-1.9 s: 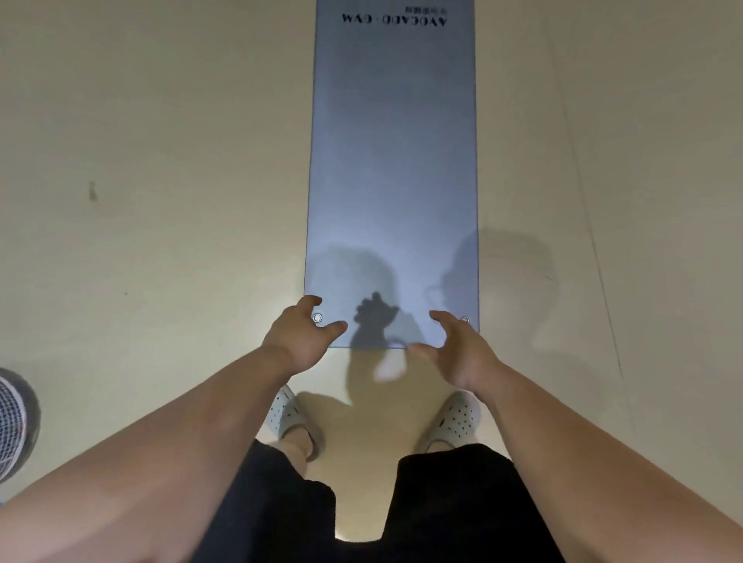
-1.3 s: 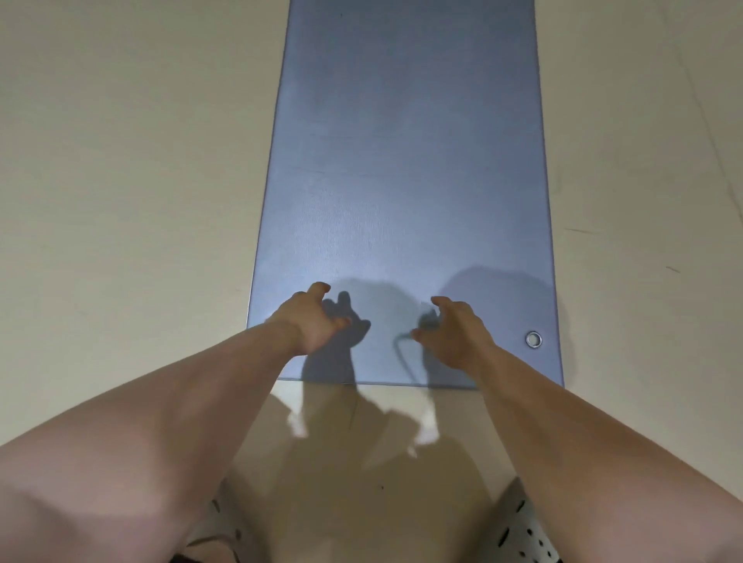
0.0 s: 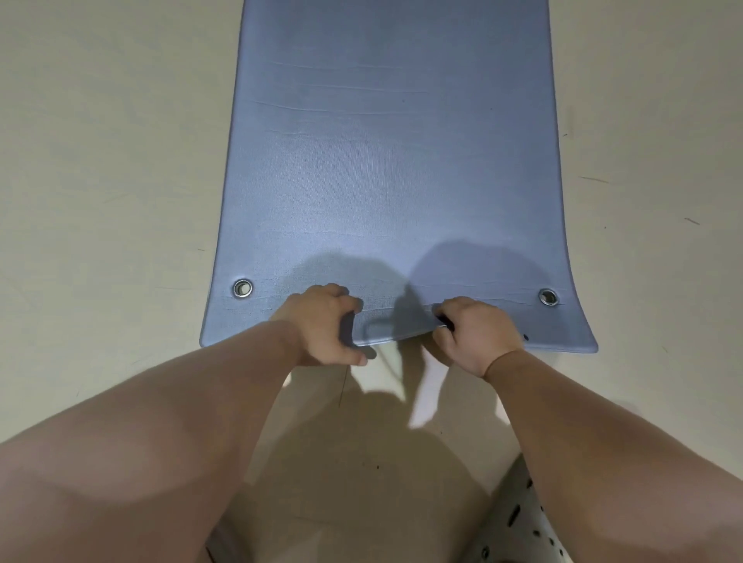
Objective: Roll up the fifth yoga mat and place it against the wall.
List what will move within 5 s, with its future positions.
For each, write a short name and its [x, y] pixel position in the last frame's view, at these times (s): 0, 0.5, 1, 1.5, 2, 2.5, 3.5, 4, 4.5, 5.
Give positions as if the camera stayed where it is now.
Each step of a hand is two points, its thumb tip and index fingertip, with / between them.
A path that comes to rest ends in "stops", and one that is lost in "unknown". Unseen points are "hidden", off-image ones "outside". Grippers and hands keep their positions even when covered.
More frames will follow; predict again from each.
blue and black yoga mat: [397, 168] [398, 150] [386, 161] [384, 163] [382, 176] [382, 164] [383, 174] [379, 179] [385, 169] [383, 164]
left hand: [362, 354]/[360, 308] [346, 285]/[339, 297] [321, 283]/[321, 292] [328, 246]/[327, 246] [342, 314]/[347, 261] [326, 297]/[345, 261] [344, 313]/[341, 298] [349, 274]/[337, 259] [352, 309]/[357, 269] [357, 296]/[360, 250]
right hand: [440, 326]/[438, 322] [455, 291]/[463, 301] [435, 290]/[441, 288] [418, 323]/[421, 273] [425, 307]/[415, 267] [447, 307]/[425, 273] [435, 323]/[425, 294] [417, 337]/[409, 290] [422, 308]/[405, 259] [433, 291]/[403, 262]

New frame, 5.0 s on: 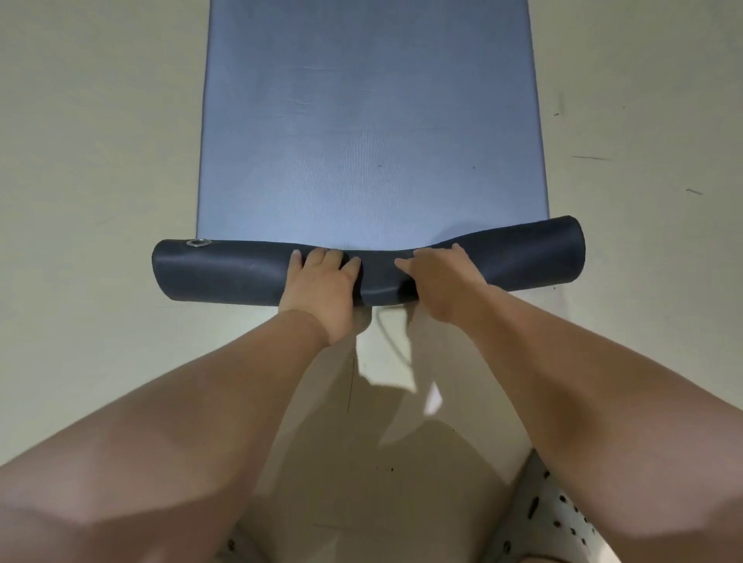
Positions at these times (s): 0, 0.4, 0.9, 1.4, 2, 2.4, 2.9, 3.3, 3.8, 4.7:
blue and black yoga mat: [371, 163] [367, 167] [362, 160] [366, 140] [364, 125] [365, 113] [380, 143] [379, 139] [380, 118] [380, 73]
left hand: [356, 300]/[356, 252] [342, 343]/[347, 288] [374, 315]/[346, 228] [374, 293]/[359, 218] [365, 284]/[347, 200] [378, 254]/[344, 183] [381, 314]/[338, 233] [389, 287]/[343, 202] [393, 245]/[352, 157] [371, 202]/[358, 114]
right hand: [434, 288]/[401, 261] [423, 304]/[391, 296] [402, 302]/[406, 249] [397, 314]/[412, 219] [396, 261]/[405, 189] [415, 239]/[394, 183] [425, 276]/[407, 251] [416, 280]/[431, 213] [401, 279]/[441, 179] [422, 200]/[421, 107]

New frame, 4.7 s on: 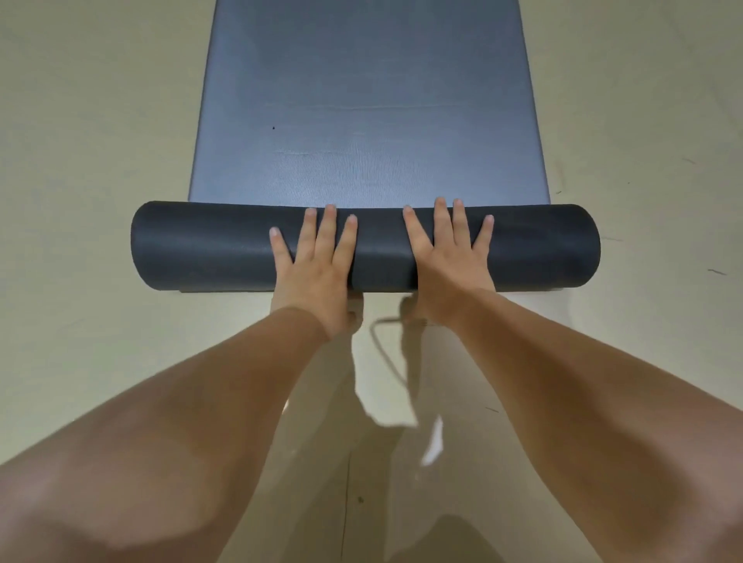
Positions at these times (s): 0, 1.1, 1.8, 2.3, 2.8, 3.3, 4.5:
blue and black yoga mat: [368, 168] [384, 276] [384, 239] [380, 207] [380, 177] [382, 215] [386, 268]
left hand: [362, 302]/[344, 213] [328, 424]/[351, 387] [400, 435]/[385, 338] [406, 339]/[377, 230] [346, 262]/[366, 182] [332, 300]/[362, 238] [398, 404]/[372, 299]
right hand: [419, 294]/[414, 202] [420, 444]/[422, 344] [390, 372]/[429, 259] [407, 368]/[440, 253] [421, 275]/[421, 180] [423, 315]/[419, 258] [401, 360]/[435, 237]

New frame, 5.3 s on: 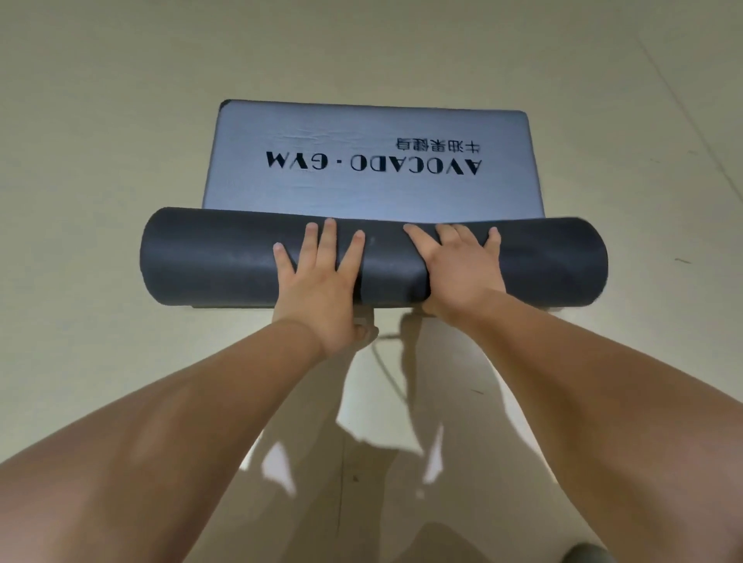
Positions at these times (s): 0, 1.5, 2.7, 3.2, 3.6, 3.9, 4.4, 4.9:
blue and black yoga mat: [374, 232] [395, 249] [378, 309] [376, 334] [378, 337] [388, 271] hidden hidden
left hand: [379, 319]/[356, 225] [417, 319]/[372, 207] [318, 306]/[362, 262] [302, 297]/[330, 219] [364, 315]/[331, 303] [353, 229]/[324, 220] unknown
right hand: [424, 294]/[412, 218] [418, 275]/[449, 213] [385, 349]/[417, 276] [378, 365]/[410, 327] [380, 369]/[404, 284] [383, 301]/[404, 207] unknown

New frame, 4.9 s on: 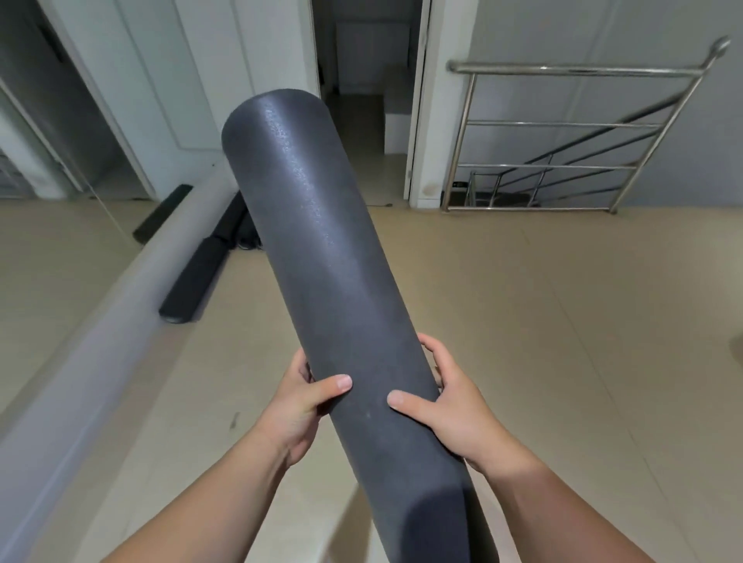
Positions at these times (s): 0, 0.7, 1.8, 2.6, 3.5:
blue and black yoga mat: [360, 325] [222, 133] [209, 177] [234, 271] [219, 266]
left hand: [356, 389]/[348, 346] [227, 178]/[215, 153] [201, 183]/[202, 185] [230, 269]/[233, 276] [218, 268]/[218, 263]
right hand: [387, 399]/[409, 335] [253, 193]/[260, 162] [211, 191]/[223, 187] [229, 274]/[243, 273] [214, 275]/[232, 272]

